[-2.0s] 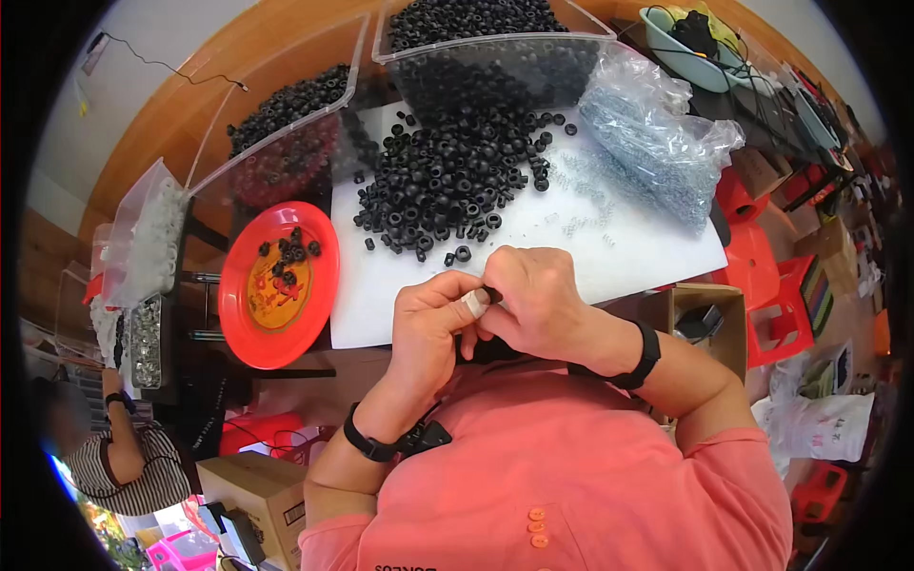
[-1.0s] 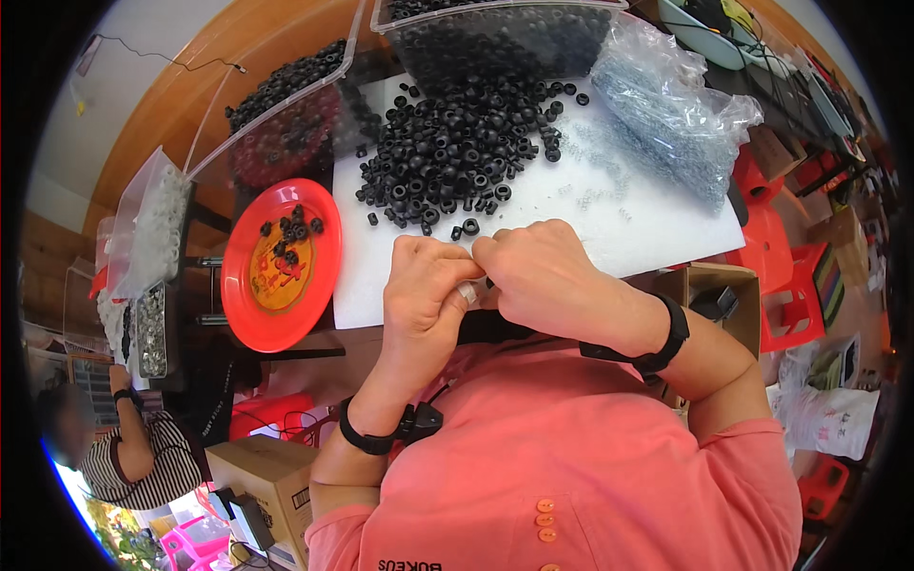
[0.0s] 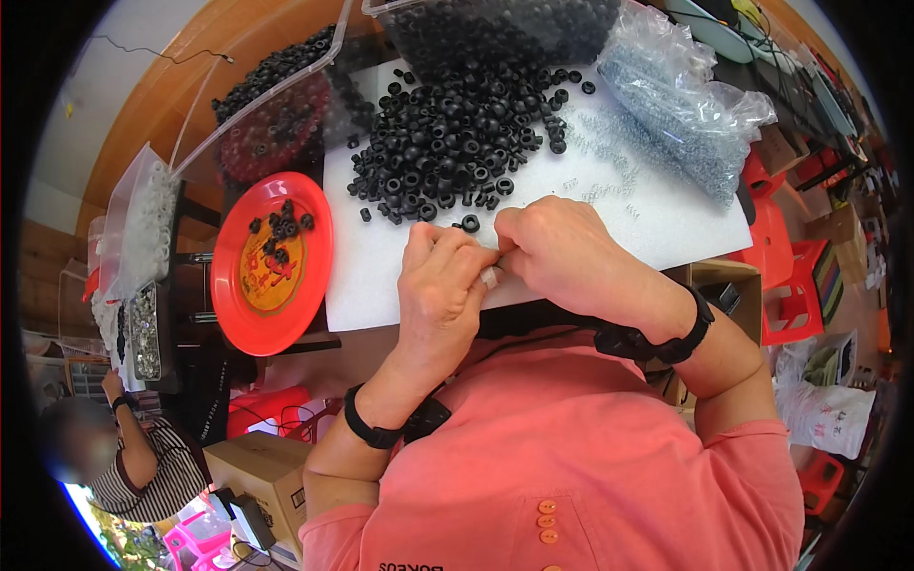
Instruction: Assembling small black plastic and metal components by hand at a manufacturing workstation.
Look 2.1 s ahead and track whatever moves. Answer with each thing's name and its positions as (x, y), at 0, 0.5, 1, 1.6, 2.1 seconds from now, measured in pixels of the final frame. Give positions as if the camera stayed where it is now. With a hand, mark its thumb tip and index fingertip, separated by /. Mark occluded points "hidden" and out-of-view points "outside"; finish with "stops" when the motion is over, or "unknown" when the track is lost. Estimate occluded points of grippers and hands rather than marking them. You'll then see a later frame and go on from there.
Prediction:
black plastic cord-lock body: (498, 261) hidden hidden (416, 254) hidden
left hand: (487, 273)/(494, 261) (489, 273)/(495, 259) (495, 266)/(497, 260) (417, 265)/(410, 257) (427, 333)/(432, 271)
right hand: (512, 253)/(521, 252) (504, 252)/(513, 247) (514, 250)/(520, 249) (538, 266)/(523, 238) unknown

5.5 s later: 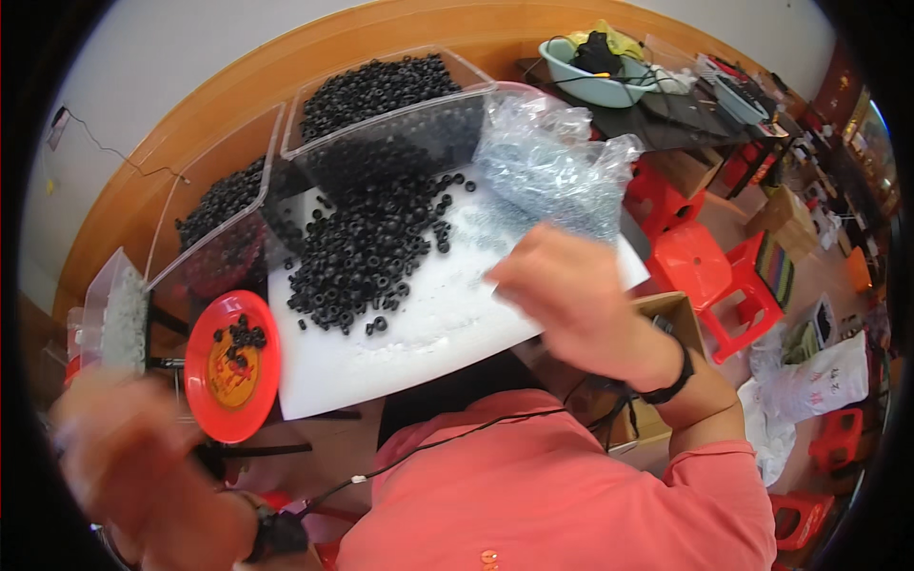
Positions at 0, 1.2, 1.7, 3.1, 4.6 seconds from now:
black plastic cord-lock body: (380, 324) (397, 345) (377, 353) (339, 349) (375, 332)
right hand: (521, 287)/(511, 278) (426, 335)/(417, 328) (394, 348)/(386, 344) (391, 337)/(392, 328) (429, 322)/(427, 315)

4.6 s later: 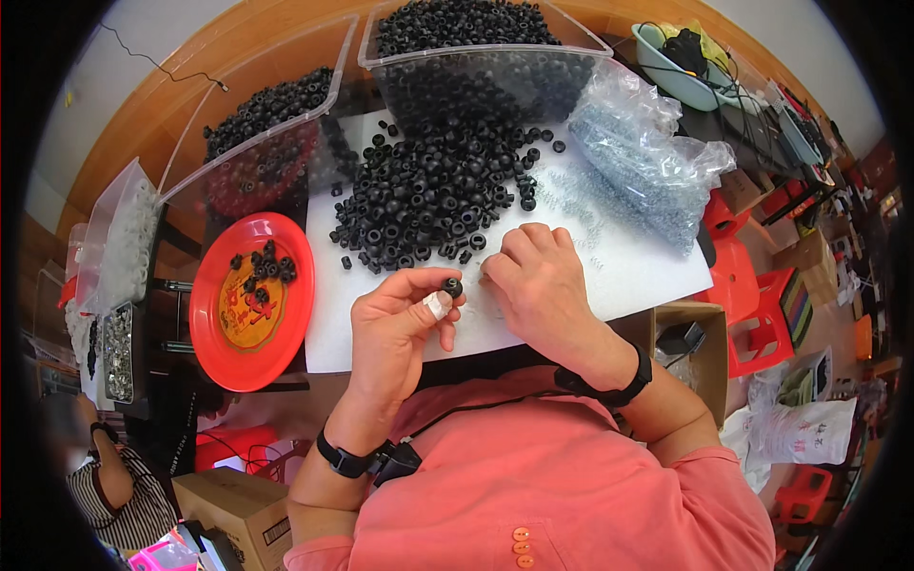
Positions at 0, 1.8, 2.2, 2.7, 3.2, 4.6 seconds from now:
left hand: (444, 294)/(452, 274) (451, 302)/(455, 289) (452, 305)/(456, 292) (451, 304)/(455, 290) (451, 303)/(456, 290) (452, 328)/(471, 310)
right hand: (497, 283)/(499, 276) (478, 290)/(477, 283) (469, 289)/(476, 282) (479, 295)/(478, 289) (474, 316)/(477, 298) (469, 315)/(478, 301)

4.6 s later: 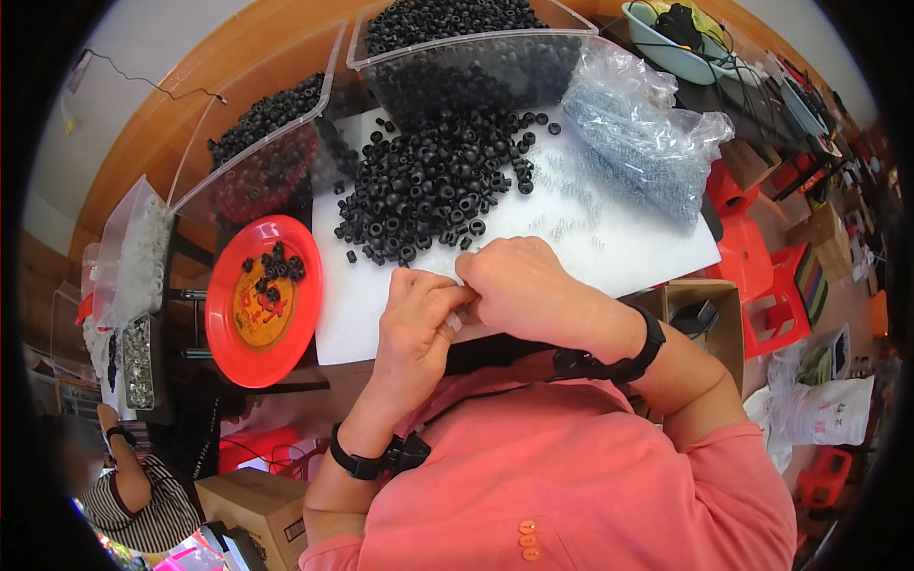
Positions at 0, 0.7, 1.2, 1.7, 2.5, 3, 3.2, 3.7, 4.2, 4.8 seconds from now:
black plastic cord-lock body: hidden (477, 291) (481, 296) (412, 292) hidden hidden hidden hidden hidden hidden
small metal spring: hidden hidden hidden hidden hidden hidden (530, 232) (499, 244) (482, 279) (511, 237)
left hand: (456, 316)/(472, 296) (463, 300)/(469, 286) (470, 307)/(478, 292) (407, 306)/(402, 295) (533, 241)/(537, 232) (522, 237)/(526, 233) (514, 236)/(515, 234) (493, 247)/(493, 247) (472, 281)/(476, 283) (471, 248)/(472, 233)
right hand: (473, 302)/(481, 288) (489, 286)/(491, 284) (489, 287)/(495, 286) (528, 267)/(530, 266) (588, 229)/(593, 226) (577, 230)/(579, 222) (546, 226)/(545, 214) (513, 236)/(510, 222) (532, 222)/(526, 206) (519, 247)/(514, 238)

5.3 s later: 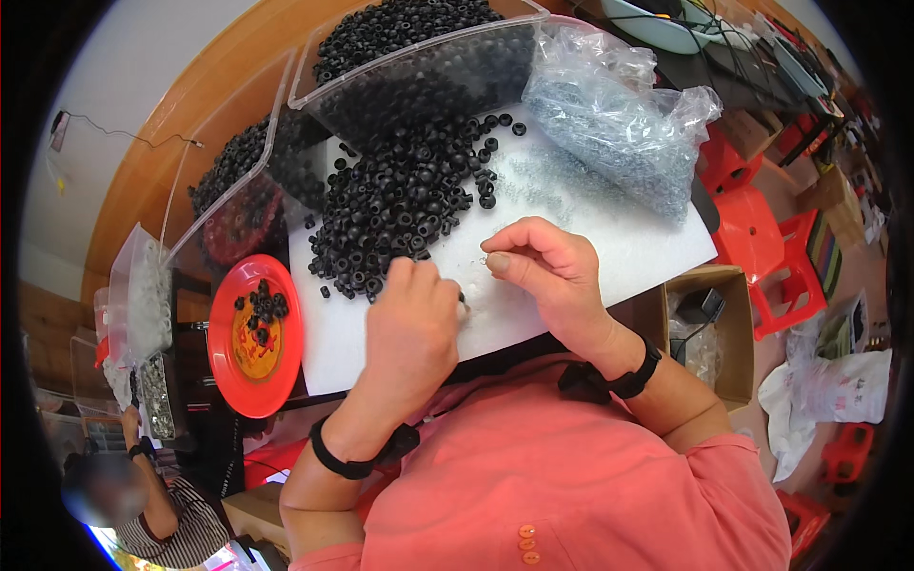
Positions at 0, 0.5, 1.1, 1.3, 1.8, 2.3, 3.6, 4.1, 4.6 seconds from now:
black plastic cord-lock body: (461, 297) (454, 306) (428, 309) (420, 311) (411, 312) (413, 316) (415, 303) (420, 311) (422, 309)
small black plastic plunger: hidden (428, 269) (428, 269) (428, 269) (428, 269) hidden (412, 295) (416, 298) (420, 300)
small metal spring: (484, 258) (463, 300) hidden hidden hidden hidden hidden hidden hidden
left hand: (446, 304)/(452, 290) (460, 323)/(460, 299) (439, 321)/(442, 303) (420, 319)/(424, 301) (408, 320)/(414, 299) (410, 323)/(416, 302) (414, 308)/(418, 288) (420, 313)/(421, 296) (422, 314)/(421, 297)
right hand: (496, 259)/(492, 251) (475, 301)/(467, 296) (461, 326)/(432, 306) (455, 328)/(421, 305) (447, 259)/(448, 253) (445, 268)/(449, 263) (429, 293)/(426, 284) (424, 301)/(422, 292) (434, 295)/(426, 290)

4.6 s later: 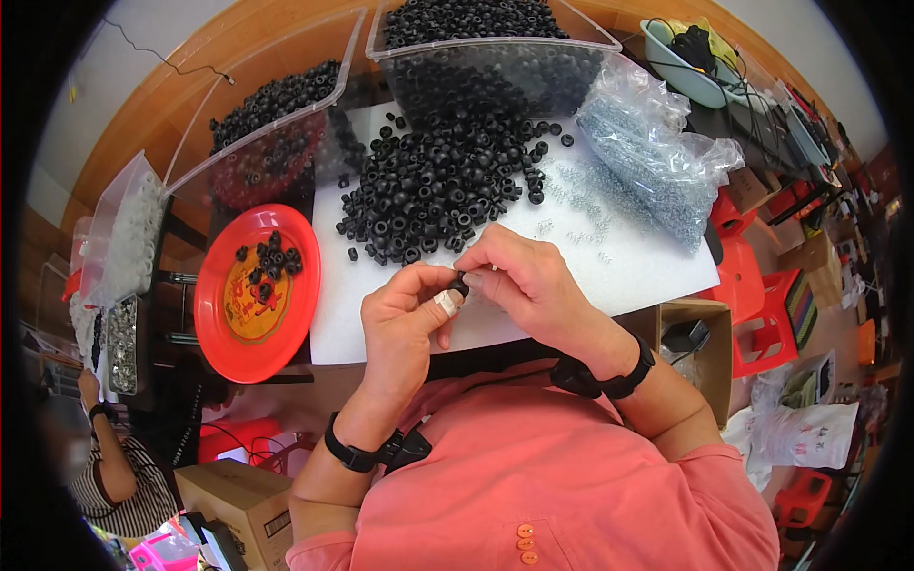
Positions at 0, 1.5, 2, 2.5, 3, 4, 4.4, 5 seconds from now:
black plastic cord-lock body: (458, 287) (458, 293) (472, 308) (475, 307) (478, 306) (473, 307) (472, 307) hidden
small black plastic plunger: (461, 277) hidden (482, 309) hidden hidden hidden hidden hidden
left hand: (455, 293)/(456, 276) (452, 294)/(456, 279) (463, 308)/(474, 304) (446, 325)/(462, 307) (464, 324)/(478, 303) (461, 317)/(473, 300) (464, 317)/(469, 302) (470, 319)/(476, 306)
right hand: (475, 274)/(470, 267) (468, 312)/(476, 296) (470, 318)/(487, 305) (464, 324)/(480, 305) (488, 310)/(482, 297) (481, 304)/(489, 298) (481, 297)/(490, 292) (492, 305)/(498, 302)

